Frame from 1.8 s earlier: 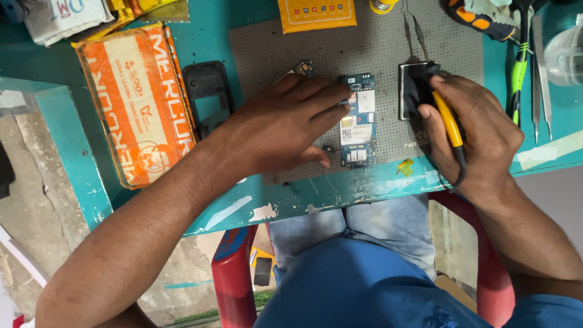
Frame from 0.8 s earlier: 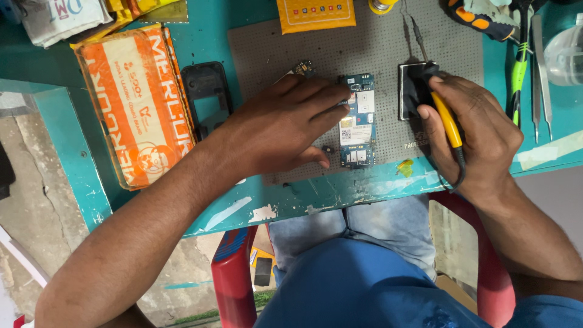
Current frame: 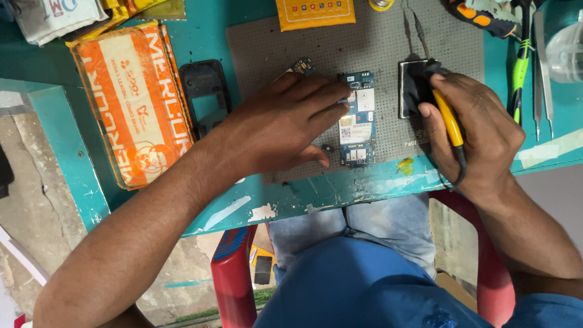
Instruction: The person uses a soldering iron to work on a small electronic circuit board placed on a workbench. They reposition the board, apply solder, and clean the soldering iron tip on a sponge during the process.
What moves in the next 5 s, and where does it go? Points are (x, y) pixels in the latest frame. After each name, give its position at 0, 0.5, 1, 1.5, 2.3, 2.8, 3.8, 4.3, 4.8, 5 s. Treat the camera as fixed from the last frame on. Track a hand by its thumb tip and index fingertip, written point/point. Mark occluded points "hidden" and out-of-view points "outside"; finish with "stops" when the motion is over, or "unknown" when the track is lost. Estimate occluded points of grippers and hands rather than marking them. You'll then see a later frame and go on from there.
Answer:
right hand: (424, 102)/(439, 78) (425, 101)/(440, 78) (425, 101)/(441, 77) (423, 101)/(441, 77) (418, 104)/(439, 77) (415, 107)/(438, 78) stops

